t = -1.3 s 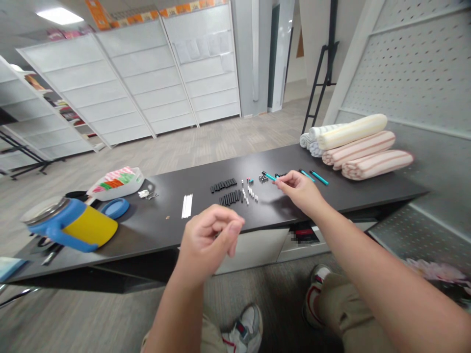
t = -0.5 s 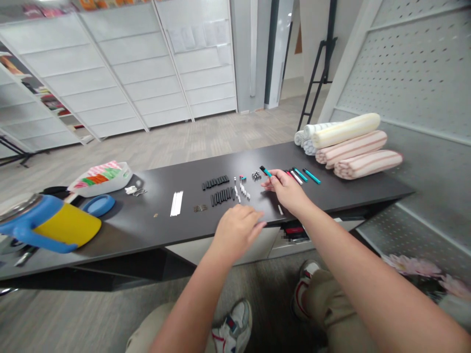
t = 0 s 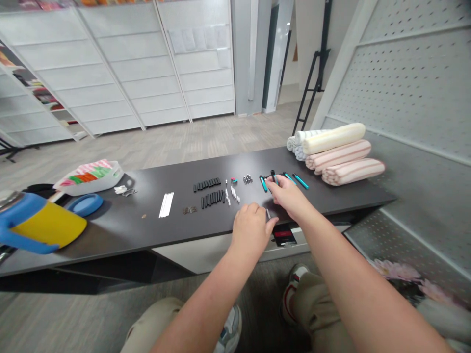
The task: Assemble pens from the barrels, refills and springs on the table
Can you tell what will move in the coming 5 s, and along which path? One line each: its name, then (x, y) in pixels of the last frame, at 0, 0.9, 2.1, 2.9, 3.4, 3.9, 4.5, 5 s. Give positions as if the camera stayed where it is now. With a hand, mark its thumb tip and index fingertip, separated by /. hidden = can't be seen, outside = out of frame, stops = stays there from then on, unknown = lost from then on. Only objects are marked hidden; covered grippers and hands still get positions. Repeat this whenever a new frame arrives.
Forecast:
teal pen barrel with black grip: (260, 183) (267, 198) (252, 204) (249, 202) (250, 202) (257, 196) (252, 194) (253, 196)
small white pen clicker part: (268, 214) (252, 209) (228, 207) stops
left hand: (275, 221)/(265, 217) (251, 212)/(252, 214) (226, 210)/(229, 211) (227, 210)/(230, 210) (229, 210)/(230, 207) (224, 209)/(225, 212) (221, 208)/(216, 220) (221, 209)/(217, 220)

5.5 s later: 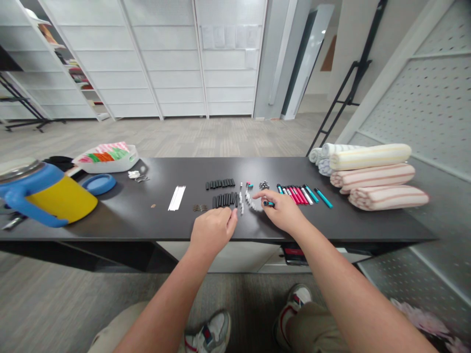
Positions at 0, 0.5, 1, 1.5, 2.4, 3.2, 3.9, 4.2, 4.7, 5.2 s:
teal pen barrel with black grip: (269, 204) (270, 204) (272, 204) (270, 205) (271, 207) (271, 209) (280, 194) (274, 203) stops
left hand: (234, 213)/(227, 224) (234, 213)/(227, 224) (234, 213)/(227, 224) (233, 213)/(227, 223) (233, 213)/(227, 223) (233, 213)/(227, 224) (227, 214)/(220, 226) (219, 212)/(212, 225) stops
right hand: (266, 206)/(254, 199) (265, 206)/(256, 204) (266, 206)/(257, 206) (265, 206)/(250, 197) (265, 207)/(252, 205) (264, 209)/(254, 209) (276, 198)/(277, 193) (270, 203)/(272, 203) (269, 205)/(270, 204) (283, 199)/(282, 198)

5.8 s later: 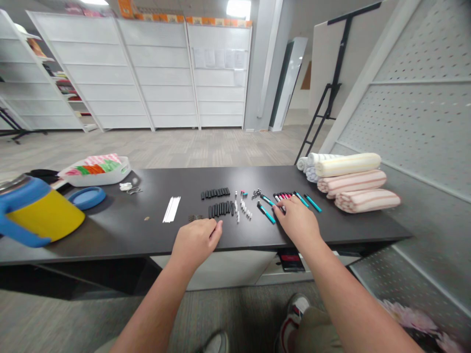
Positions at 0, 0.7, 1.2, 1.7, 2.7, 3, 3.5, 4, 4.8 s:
teal pen barrel with black grip: (266, 213) (266, 213) (266, 213) (268, 204) (245, 211) (246, 209) (262, 201) (226, 219) (224, 258)
teal pen barrel with black grip: (268, 200) (276, 194) (271, 204) stops
white pen refill: hidden hidden hidden hidden (182, 208) (184, 201) (200, 196) (211, 202) (231, 231)
left hand: (219, 224)/(211, 236) (219, 225)/(211, 236) (219, 225)/(211, 237) (181, 212)/(178, 216) (176, 216)/(174, 222) (172, 211)/(173, 215) (199, 213)/(202, 211) (220, 226)/(226, 222) (229, 251)/(234, 263)
right hand: (276, 207)/(277, 208) (281, 200)/(284, 202) (274, 210)/(277, 212) (271, 213)/(275, 214) (250, 219)/(253, 223) (251, 218)/(253, 222) (264, 206)/(263, 206) (232, 228)/(234, 226) (233, 223)/(230, 231)

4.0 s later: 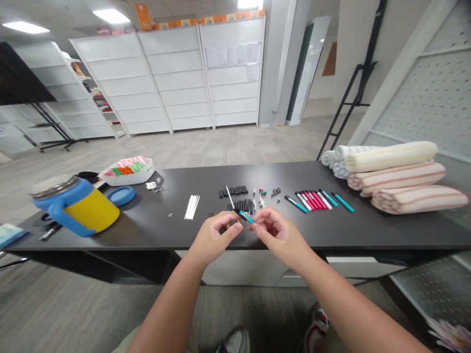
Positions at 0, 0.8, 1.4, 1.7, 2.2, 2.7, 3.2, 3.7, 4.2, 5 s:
teal pen barrel with black grip: (247, 217) (246, 256) (239, 230) (239, 230) (239, 229) (238, 228) (239, 224) (243, 226) stops
white pen refill: (230, 199) (253, 230) (279, 209) (280, 208) (269, 212) (265, 213) (263, 214) (261, 216) (261, 217) (267, 217)
left hand: (241, 224)/(246, 220) (252, 249)/(257, 262) (240, 219)/(244, 228) (239, 219)/(244, 228) (239, 219)/(243, 228) (239, 217)/(243, 225) (241, 210)/(243, 220) (248, 212)/(247, 223) stops
right hand: (253, 226)/(255, 224) (254, 221)/(251, 229) (272, 216)/(276, 213) (272, 212)/(274, 214) (261, 214)/(259, 215) (260, 216)/(258, 217) (261, 216)/(258, 215) (261, 218)/(257, 217) (261, 219)/(258, 218) (263, 220)/(261, 218)

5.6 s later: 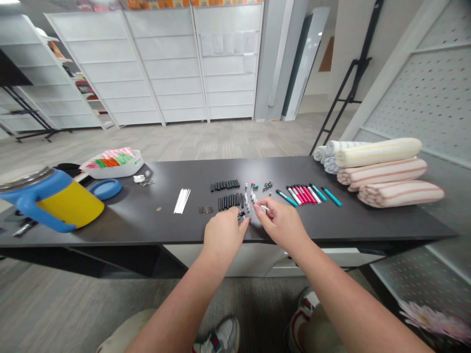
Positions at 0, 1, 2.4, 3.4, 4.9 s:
teal pen barrel with black grip: (240, 218) (229, 212) (228, 209) (234, 209) (238, 211)
white pen refill: (264, 208) (272, 205) (256, 214) (249, 218) (270, 194)
left hand: (247, 219)/(241, 218) (245, 209)/(245, 215) (231, 198)/(232, 199) (234, 201)/(234, 203) (242, 217)/(246, 211)
right hand: (257, 209)/(256, 210) (256, 204)/(254, 208) (242, 219)/(245, 224) (236, 224)/(243, 226) (271, 196)/(261, 200)

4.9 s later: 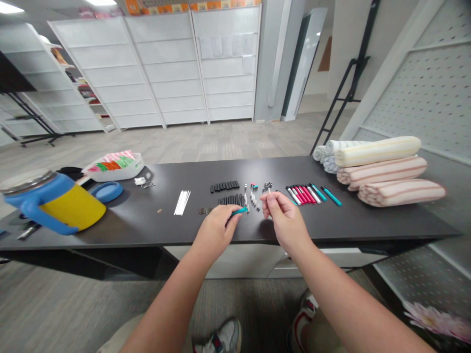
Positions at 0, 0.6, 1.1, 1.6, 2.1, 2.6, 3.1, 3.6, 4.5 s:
teal pen barrel with black grip: (237, 212) (238, 212) (236, 212) (237, 212) (231, 207) (207, 198) (212, 200) (215, 201) (239, 208)
white pen refill: (269, 194) (262, 201) (249, 206) (249, 207) (240, 201) (217, 195) (223, 201) (225, 200) (251, 212)
left hand: (241, 218)/(245, 211) (243, 218)/(246, 210) (241, 217)/(245, 210) (239, 216)/(242, 211) (231, 211)/(235, 206) (222, 208)/(219, 196) (222, 213)/(221, 199) (221, 212)/(224, 197) (254, 221)/(250, 201)
right hand: (269, 197)/(260, 200) (268, 196)/(260, 200) (254, 206)/(253, 205) (254, 206)/(252, 208) (251, 208)/(253, 200) (256, 203)/(255, 202) (259, 201)/(257, 202) (259, 202)/(258, 203) (250, 210)/(248, 215)

